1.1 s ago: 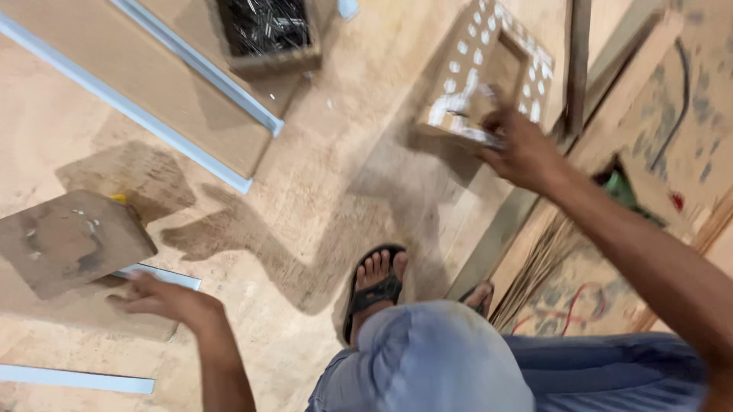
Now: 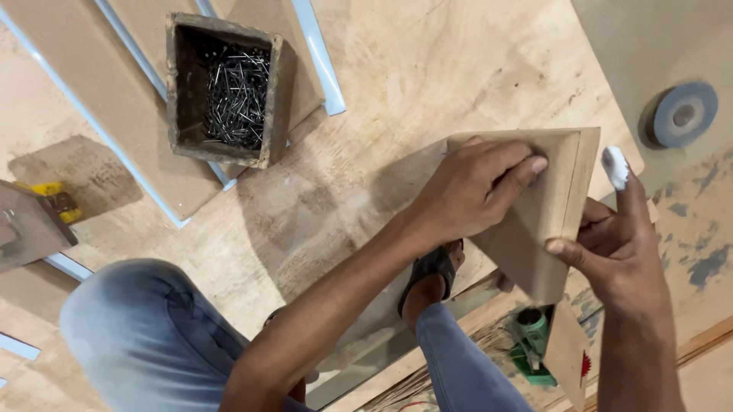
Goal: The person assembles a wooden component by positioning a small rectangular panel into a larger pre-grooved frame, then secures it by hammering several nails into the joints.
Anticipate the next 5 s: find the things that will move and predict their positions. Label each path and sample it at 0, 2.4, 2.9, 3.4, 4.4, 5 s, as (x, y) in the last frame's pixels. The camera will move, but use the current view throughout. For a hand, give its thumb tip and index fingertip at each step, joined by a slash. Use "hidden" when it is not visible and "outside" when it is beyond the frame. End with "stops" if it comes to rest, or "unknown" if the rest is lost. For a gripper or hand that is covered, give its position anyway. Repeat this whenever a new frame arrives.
small rectangular wooden panel: (533, 206) (349, 135) (358, 142) (362, 148) (341, 172) (345, 162)
left hand: (545, 164)/(530, 169) (277, 96)/(300, 135) (287, 101)/(307, 142) (298, 102)/(321, 135) (316, 110)/(333, 145) (316, 93)/(333, 129)
right hand: (549, 241)/(608, 148) outside outside outside outside (387, 9)/outside

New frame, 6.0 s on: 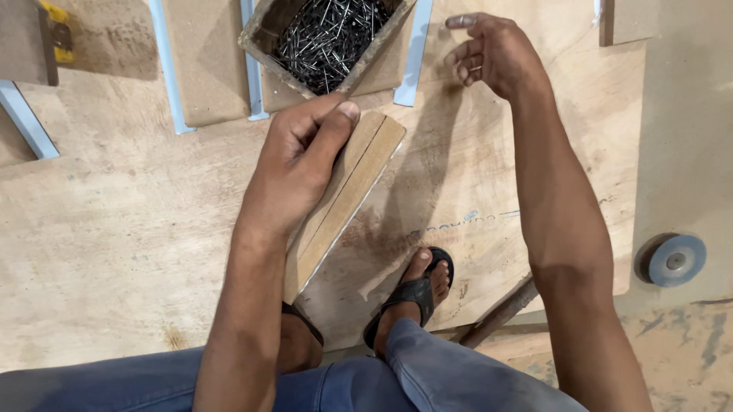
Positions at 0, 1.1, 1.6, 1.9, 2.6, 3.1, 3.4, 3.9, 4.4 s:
small rectangular wooden panel: (346, 200) (350, 207) (413, 229) (501, 215) (541, 180) (551, 194) (578, 204) outside outside
left hand: (350, 106)/(352, 152) (362, 133)/(346, 172) (441, 149)/(419, 183) (541, 137)/(512, 175) (539, 121)/(538, 130) (620, 135)/(592, 125) (663, 147)/(630, 173) outside outside
right hand: (476, 27)/(451, 23) (453, 53)/(460, 29) (512, 74)/(513, 29) (661, 145)/(702, 101) (519, 216)/(643, 218) (525, 223)/(665, 229) (595, 239)/outside (645, 225)/(655, 209) (645, 220)/(655, 213)

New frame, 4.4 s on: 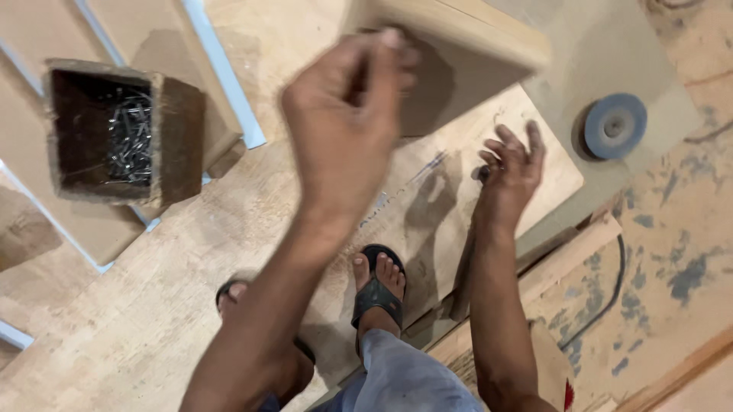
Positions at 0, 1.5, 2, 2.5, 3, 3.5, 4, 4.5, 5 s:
small rectangular wooden panel: (447, 57) (354, 21) (496, 4) outside (520, 17) (461, 36) (349, 49) (280, 81) (284, 98)
left hand: (391, 42)/(408, 45) (410, 61)/(405, 54) (382, 44)/(368, 41) (375, 48)/(361, 71) (360, 15)/(295, 55) (339, 104)/(247, 121) (167, 156)/(129, 45) (300, 152)/(216, 141) (300, 170)/(244, 155)
right hand: (515, 142)/(532, 124) (381, 101)/(396, 77) (357, 73)/(380, 48) (433, 14)/(531, 13) (416, 81)/(565, 80) (399, 104)/(532, 76) (371, 92)/(528, 53) (368, 73)/outside outside

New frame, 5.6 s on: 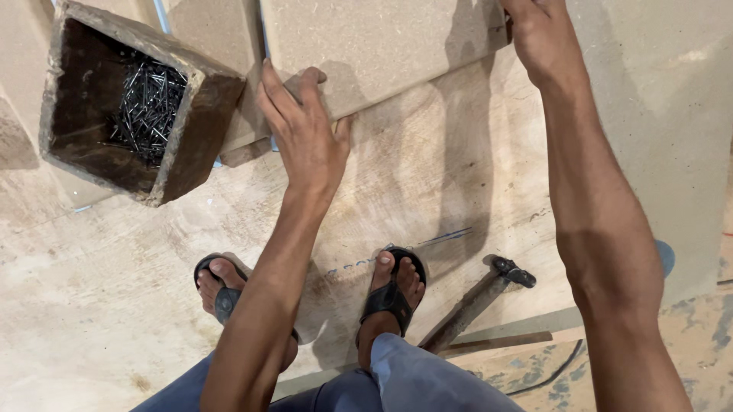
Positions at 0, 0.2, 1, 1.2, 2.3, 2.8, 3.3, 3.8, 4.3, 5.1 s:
small rectangular wooden panel: (384, 44) (380, 47) (388, 53) (392, 56) (387, 62) (388, 61) (388, 58) (388, 56) (365, 65) (360, 67)
ball-peen hammer with wooden handle: (472, 304) (472, 304) (472, 304) (472, 304) (472, 304) (472, 304) (472, 304) (472, 304) (488, 281) (511, 94)
left hand: (348, 118)/(317, 76) (350, 115)/(317, 75) (349, 115)/(321, 76) (348, 115)/(321, 75) (350, 118)/(319, 76) (349, 119)/(321, 67) (355, 117)/(323, 68) (407, 100)/(381, 30) (407, 106)/(381, 36) (405, 103)/(378, 30)
right hand: outside outside/(504, 15) (511, 6)/(504, 28) (517, 11)/(510, 19) (517, 27)/(517, 45) (516, 36)/(512, 43) (507, 26)/(508, 26) (480, 285)/(522, 284) (495, 274)/(513, 264) (495, 134)/(486, 107)

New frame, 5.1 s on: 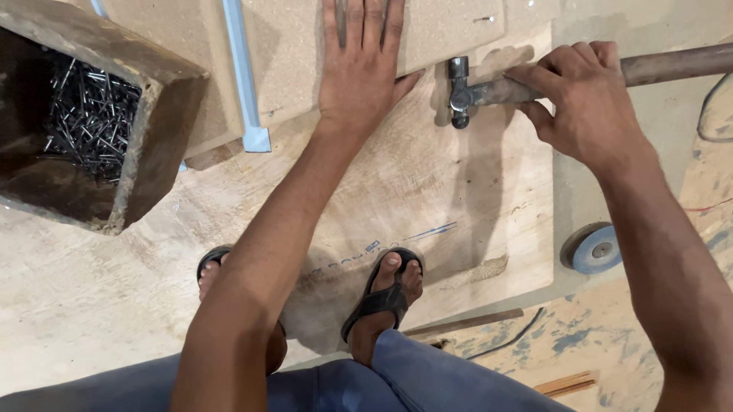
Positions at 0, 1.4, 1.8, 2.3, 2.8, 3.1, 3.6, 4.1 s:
small rectangular wooden panel: (372, 34) (366, 3) (366, 7) (365, 12) (368, 9) (363, 16) (366, 8) (366, 3)
ball-peen hammer with wooden handle: (584, 76) (596, 93) outside (706, 212) (531, 98) outside (620, 136) (550, 85)
left hand: (421, 75)/outside (427, 59)/outside (427, 61)/outside (424, 65)/outside stops
right hand: (524, 108)/(517, 78) (529, 152)/(547, 149) (573, 185)/(558, 193) (520, 165)/(537, 149) (497, 153)/(516, 148) (592, 213)/(586, 187) (512, 154)/(517, 166) (506, 145)/(527, 136)

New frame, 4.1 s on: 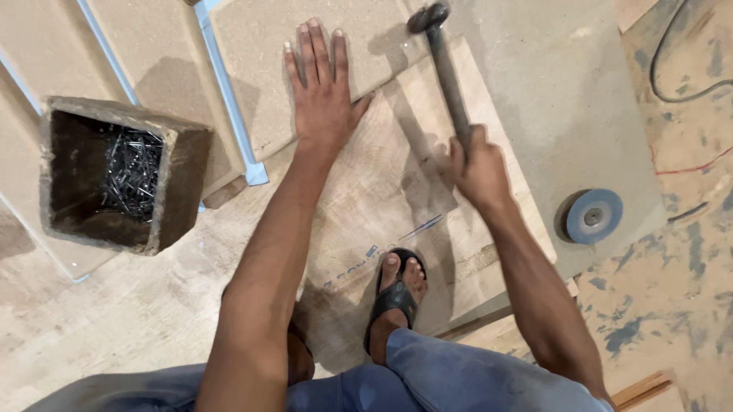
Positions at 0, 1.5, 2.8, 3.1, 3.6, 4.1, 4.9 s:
small rectangular wooden panel: (321, 59) (319, 77) (344, 50) stops
ball-peen hammer with wooden handle: (449, 82) (459, 100) (381, 164) outside hidden hidden (392, 146)
left hand: (374, 97)/(335, 33) (372, 94)/(331, 40) (300, 169)/(280, 147) (300, 163)/(282, 143) (294, 161)/(275, 140) (291, 166)/(272, 145) (297, 168)/(280, 147)
right hand: (452, 142)/(467, 132) (456, 142)/(469, 141) (382, 199)/(389, 192) (411, 20)/(427, 4) outside unknown

